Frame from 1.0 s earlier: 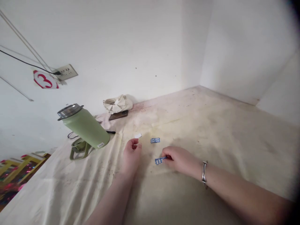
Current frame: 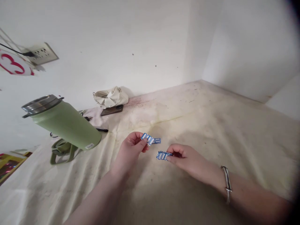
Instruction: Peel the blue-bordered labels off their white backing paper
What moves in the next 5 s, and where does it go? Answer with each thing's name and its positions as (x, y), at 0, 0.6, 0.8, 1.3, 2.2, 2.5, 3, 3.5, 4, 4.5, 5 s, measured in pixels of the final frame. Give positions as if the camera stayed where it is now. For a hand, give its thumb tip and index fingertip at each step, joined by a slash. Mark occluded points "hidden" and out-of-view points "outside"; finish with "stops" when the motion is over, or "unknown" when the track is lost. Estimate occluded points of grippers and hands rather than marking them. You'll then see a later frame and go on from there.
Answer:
stack of blue-bordered labels: (164, 156) (168, 153) (168, 152) (166, 154) (164, 158) (165, 157) (165, 160) (165, 160) (166, 160) (166, 160) (170, 154)
small blue-bordered label sheet: (148, 139) (166, 154) (165, 152) hidden hidden hidden hidden hidden hidden hidden hidden
small blue-bordered label sheet: (157, 141) (157, 141) (157, 141) (157, 141) (157, 141) (157, 141) (157, 141) (156, 140) (154, 141) (149, 137) hidden
left hand: (146, 139)/(146, 140) (165, 155)/(160, 160) (165, 154)/(162, 160) (166, 158)/(167, 154) (163, 161)/(164, 160) (164, 160)/(165, 160) (156, 149)/(151, 135) (155, 144)/(154, 137) (152, 144)/(152, 147) (148, 140)/(151, 145) (159, 154)/(170, 148)
right hand: (168, 158)/(169, 160) (168, 155)/(170, 159) (168, 155)/(170, 159) (169, 157)/(171, 160) (172, 162)/(168, 158) (172, 161)/(169, 160) (172, 160)/(171, 162) (172, 160)/(169, 161) (173, 160)/(170, 162) (173, 160)/(170, 163) (172, 156)/(171, 158)

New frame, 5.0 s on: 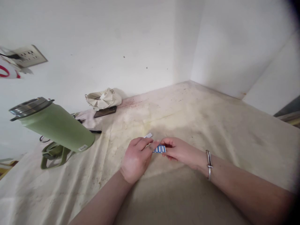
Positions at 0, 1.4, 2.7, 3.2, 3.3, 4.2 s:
stack of blue-bordered labels: (160, 149) (155, 150) (156, 150) (158, 142) stops
small blue-bordered label sheet: (145, 141) (145, 141) (145, 141) (145, 141) (145, 143) (152, 157)
left hand: (150, 149)/(160, 143) (154, 153)/(152, 150) (155, 153)/(155, 154) (147, 146)/(146, 137) (146, 145)/(146, 141) (151, 156)/(146, 158)
right hand: (161, 151)/(161, 152) (159, 151)/(157, 145) (160, 152)/(161, 156) (161, 144)/(163, 148) stops

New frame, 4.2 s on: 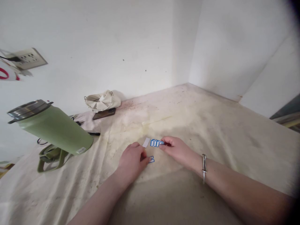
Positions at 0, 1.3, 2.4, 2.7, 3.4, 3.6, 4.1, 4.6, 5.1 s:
stack of blue-bordered labels: (157, 143) (152, 153) (153, 157) (154, 153) (160, 137) (159, 137) (159, 138) (156, 147) (156, 153)
small blue-bordered label sheet: (146, 142) (146, 142) (146, 142) (146, 142) (146, 142) (146, 145) (145, 145) (155, 153) (157, 160)
left hand: (149, 159)/(145, 160) (152, 157)/(155, 152) (153, 159)/(152, 160) (152, 156)/(151, 159) (145, 152)/(147, 140) (145, 152)/(146, 145) (141, 147)/(142, 150) (149, 155)/(152, 157) (152, 156)/(152, 149)
right hand: (160, 145)/(162, 150) (158, 155)/(155, 155) (159, 156)/(158, 158) (158, 154)/(157, 155) (162, 139)/(163, 142) (161, 140)/(163, 143) (161, 140)/(163, 143) (158, 151)/(159, 152) (158, 155)/(159, 157)

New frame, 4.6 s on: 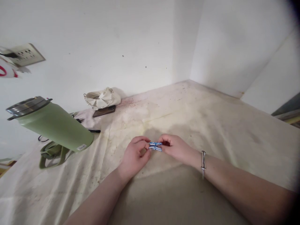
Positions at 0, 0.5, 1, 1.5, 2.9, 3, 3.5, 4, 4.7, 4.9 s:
stack of blue-bordered labels: (156, 144) (156, 150) (153, 144) (154, 146) (182, 135) (204, 130) (229, 132) (229, 126) (116, 118) (118, 108)
small blue-bordered label sheet: (155, 148) (157, 154) hidden hidden hidden hidden hidden hidden hidden hidden
left hand: (149, 151)/(152, 153) (152, 153)/(152, 146) (147, 149)/(150, 147) (149, 149)/(150, 151) (98, 185)/(93, 171) (63, 209)/(58, 193) outside unknown
right hand: (158, 147)/(159, 148) (158, 151)/(159, 153) (159, 143)/(158, 142) (157, 148)/(155, 147) (181, 141)/(182, 135) (202, 136)/(203, 131) (231, 137)/(225, 135) (227, 131)/(225, 127) (118, 123)/(120, 125) (117, 112)/(119, 115)

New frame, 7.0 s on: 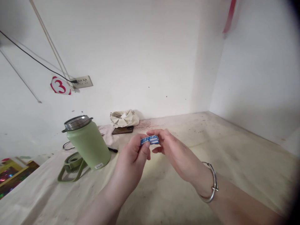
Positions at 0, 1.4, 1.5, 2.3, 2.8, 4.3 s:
left hand: (149, 144)/(152, 145) (147, 142)/(143, 132) (147, 142)/(143, 134) (149, 148)/(150, 151) (143, 139)/(142, 138) (149, 141)/(149, 145)

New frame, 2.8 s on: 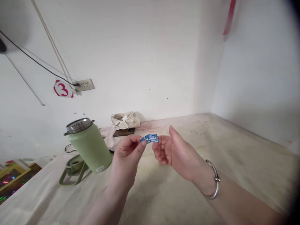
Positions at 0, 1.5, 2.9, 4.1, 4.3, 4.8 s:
stack of blue-bordered labels: (150, 139) (153, 144) (157, 152) (155, 145) (153, 147) (156, 145)
left hand: (145, 142)/(143, 141) (150, 144)/(151, 148) (159, 158)/(158, 147) (152, 148)/(154, 148) stops
right hand: (169, 126)/(157, 147) (154, 140)/(157, 149) (159, 146)/(166, 153) (162, 133)/(155, 148) (157, 138)/(157, 150) (168, 129)/(155, 129)

